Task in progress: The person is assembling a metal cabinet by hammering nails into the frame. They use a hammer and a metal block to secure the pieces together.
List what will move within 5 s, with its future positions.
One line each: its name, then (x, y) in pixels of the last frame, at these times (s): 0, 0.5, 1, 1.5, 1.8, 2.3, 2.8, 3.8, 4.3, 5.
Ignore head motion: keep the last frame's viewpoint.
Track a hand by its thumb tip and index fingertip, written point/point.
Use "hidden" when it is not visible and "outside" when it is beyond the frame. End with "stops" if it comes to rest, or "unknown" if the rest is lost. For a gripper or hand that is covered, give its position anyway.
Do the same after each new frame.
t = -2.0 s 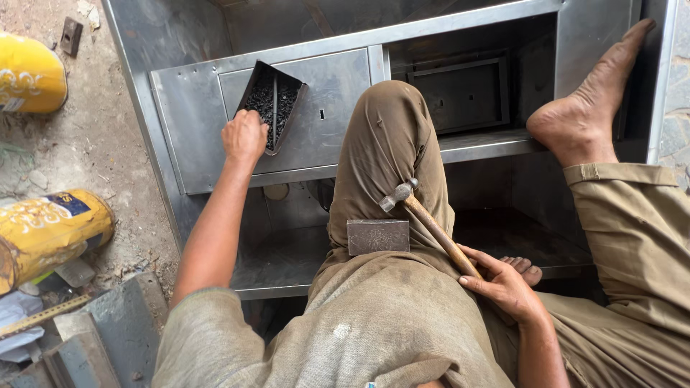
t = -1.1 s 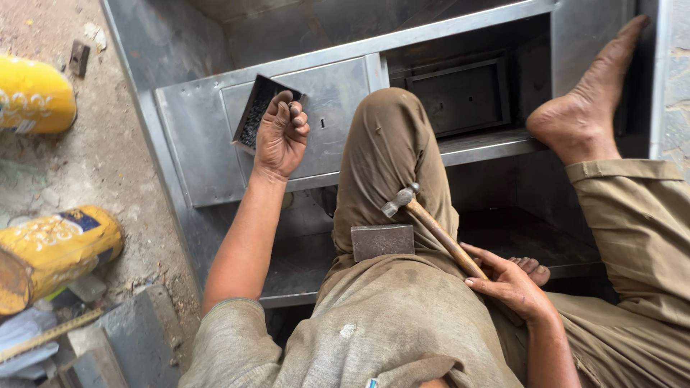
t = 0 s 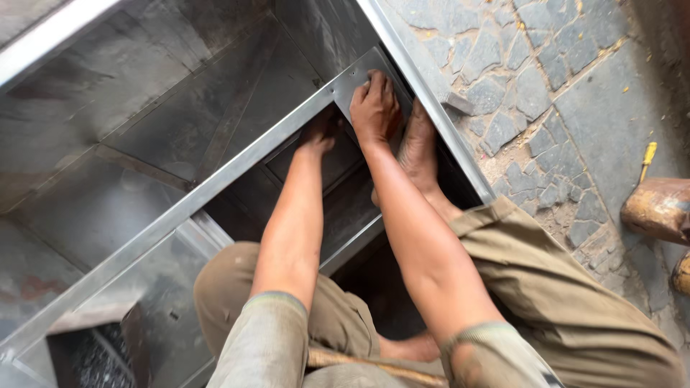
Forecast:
ball-peen hammer with wooden handle: (367, 365) (367, 365) (367, 365) (367, 365) (367, 365) (367, 365) (367, 365) (367, 365) (342, 365) (447, 289)
thin steel punch: (112, 356) (112, 356) (112, 356) (112, 356) (112, 356) (112, 356) (112, 356) (112, 356) (75, 371) outside
left hand: (329, 100)/(330, 99) (342, 94)/(345, 92) (344, 94)/(347, 91) (346, 94)/(349, 91) (346, 96)/(350, 92) (341, 95)/(345, 91) (339, 95)/(344, 90) (293, 234)/(284, 221) (82, 324)/(72, 327) outside
right hand: (367, 79)/(370, 70) (365, 87)/(367, 78) (366, 90)/(369, 80) (367, 90)/(371, 80) (365, 88)/(369, 78) (367, 90)/(370, 81) (368, 91)/(370, 81) (330, 124)/(333, 106) (368, 378)/(375, 349) (430, 329)/(432, 292)

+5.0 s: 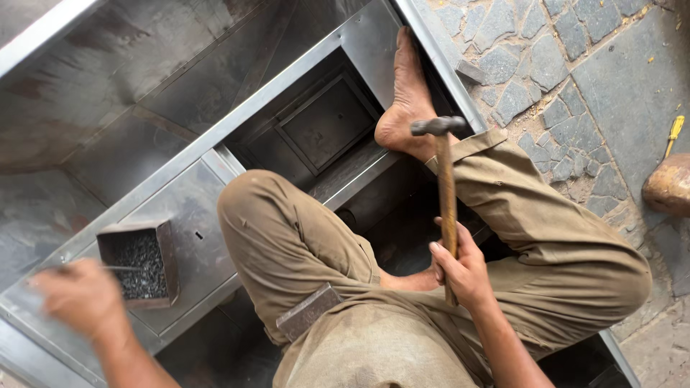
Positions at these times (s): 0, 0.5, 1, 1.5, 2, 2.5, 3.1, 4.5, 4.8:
ball-peen hammer with wooden handle: (446, 199) (476, 135) (450, 50) (449, 18) (477, 71) (507, 126) (400, 184) (364, 284) (364, 284)
thin steel punch: (102, 268) (345, 6) (344, 6) (343, 6) (342, 6) (276, 58) (172, 140) hidden (152, 251)
small dark nail: hidden hidden hidden hidden hidden hidden hidden (179, 203) (250, 135)
left hand: (86, 255)/(77, 259) outside (369, 9)/(364, 3) (365, 6)/outside outside outside (178, 124)/(169, 115) (173, 210)/(169, 200) (244, 138)/(247, 129)
right hand: (432, 245)/(437, 218) (458, 200)/(484, 164) (459, 128)/(475, 85) (433, 77)/(442, 25) (467, 140)/(490, 101) (490, 182)/(518, 146) (413, 237)/(420, 190) (429, 267)/(407, 236) (400, 179)/(391, 158)

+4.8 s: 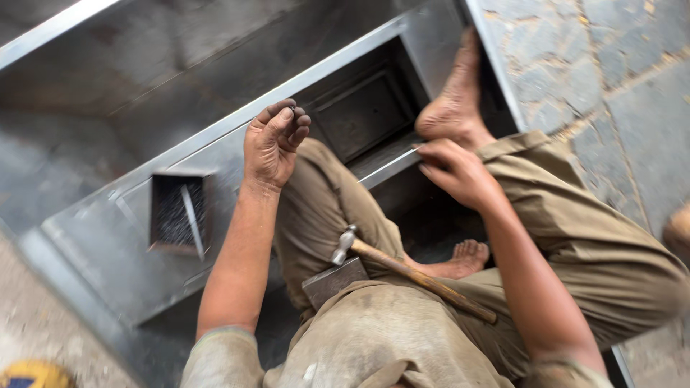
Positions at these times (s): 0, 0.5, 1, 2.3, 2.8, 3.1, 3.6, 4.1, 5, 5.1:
ball-peen hammer with wooden handle: (410, 276) (410, 276) (410, 276) (410, 276) (410, 276) (410, 276) (410, 276) (410, 276) (425, 269) (446, 195)
rectangular metal block: (335, 282) hidden hidden hidden (326, 282) (302, 277) (354, 107) hidden hidden hidden
left hand: (287, 112)/(291, 104) (380, 88)/(382, 89) (386, 69)/(392, 68) (356, 148)/(351, 141) (315, 295)/(336, 269) (320, 295)/(307, 255) (322, 100)/(354, 90) (353, 62)/(372, 48) (362, 57)/(382, 43) (362, 57)/(382, 43)
right hand: (426, 171)/(419, 150) (407, 35)/(413, 19) (410, 50)/(409, 35) unknown

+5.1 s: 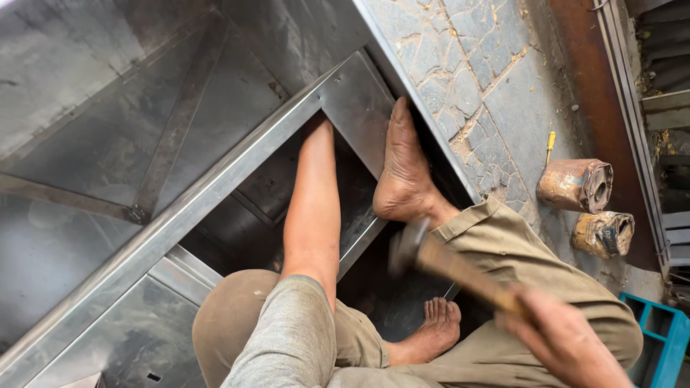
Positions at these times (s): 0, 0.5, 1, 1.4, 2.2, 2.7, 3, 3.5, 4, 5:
ball-peen hammer with wooden handle: (469, 278) (382, 140) (371, 123) (378, 123) (392, 124) (536, 249) (372, 147) (506, 222) (569, 257) (652, 334)
left hand: (288, 83)/(309, 61) (284, 88)/(305, 66) (283, 93)/(304, 70) (284, 93)/(305, 69) (283, 94)/(304, 69) (283, 95)/(305, 69) (283, 93)/(305, 66) (284, 96)/(307, 69) (282, 103)/(304, 75) (272, 214)/(308, 195)
right hand: (493, 324)/(497, 295) (359, 188)/(394, 156) (359, 185)/(379, 151) (401, 197)/(393, 201) (391, 198)/(389, 189) (421, 207)/(410, 185) (371, 202)/(376, 176) (400, 208)/(398, 183) (384, 202)/(405, 168) outside

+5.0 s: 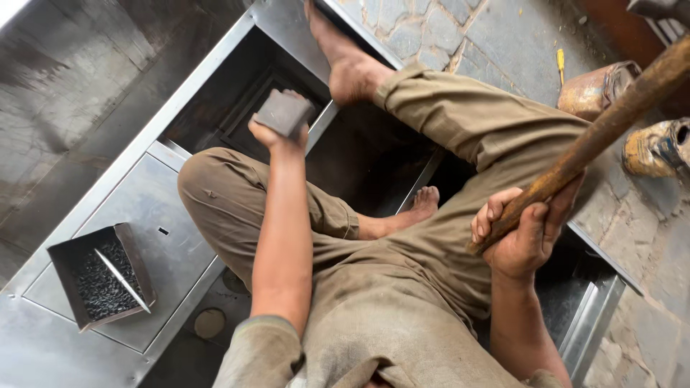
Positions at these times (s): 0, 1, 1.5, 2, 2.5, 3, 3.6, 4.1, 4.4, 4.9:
ball-peen hammer with wooden handle: (593, 140) (504, 137) (415, 157) (380, 140) (381, 148) (541, 118) (547, 149) (500, 171) (458, 179) (482, 148)
rectangular metal block: (282, 113) (364, 168) hidden hidden hidden (356, 172) (358, 136) (339, 97) (326, 69) (326, 69)
thin steel punch: (122, 280) (122, 280) (122, 280) (122, 280) (122, 280) (122, 280) (122, 280) (122, 280) (183, 229) (275, 151)
left hand: (257, 113)/(276, 92) (343, 163)/(362, 153) (372, 118)/(389, 110) (361, 119)/(379, 112) (353, 131)/(372, 125) (329, 169)/(349, 161) (359, 106)/(357, 117) unknown
right hand: (542, 211)/(576, 178) (476, 194)/(505, 165) (415, 190)/(428, 166) (395, 170)/(400, 148) (393, 174)/(400, 154) (533, 146)/(517, 126) (464, 173)/(469, 168) (458, 206)/(459, 205) (450, 168)/(452, 171) (448, 170)/(453, 165)

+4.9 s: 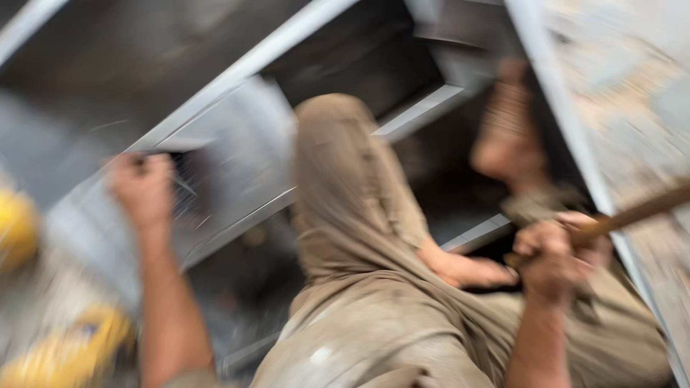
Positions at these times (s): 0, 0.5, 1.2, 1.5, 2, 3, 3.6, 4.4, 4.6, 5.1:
ball-peen hammer with wooden handle: (625, 218) (618, 207) (557, 139) (555, 132) (553, 89) (548, 184) (412, 183) (406, 230) (411, 257) (426, 266)
thin steel punch: (353, 100) (487, 38) (489, 44) (490, 46) (498, 49) hidden (184, 172) stops
left hand: (167, 160)/(156, 160) (505, 41)/(503, 30) (496, 55)/(493, 44) (497, 59)/(493, 46) (497, 62)/(504, 45) outside/(425, 2) (159, 172)/(158, 167) (157, 186)/(153, 183) (177, 168)/(180, 172) (491, 150)/(488, 148)
right hand: (552, 220)/(563, 217) (571, 240)/(631, 219) (537, 189)/(578, 156) (542, 179)/(579, 145) (555, 166)/(589, 130) (531, 228)/(567, 195) (432, 233)/(432, 187) (432, 266)/(420, 233) (441, 286)/(427, 255) (470, 281)/(464, 255)

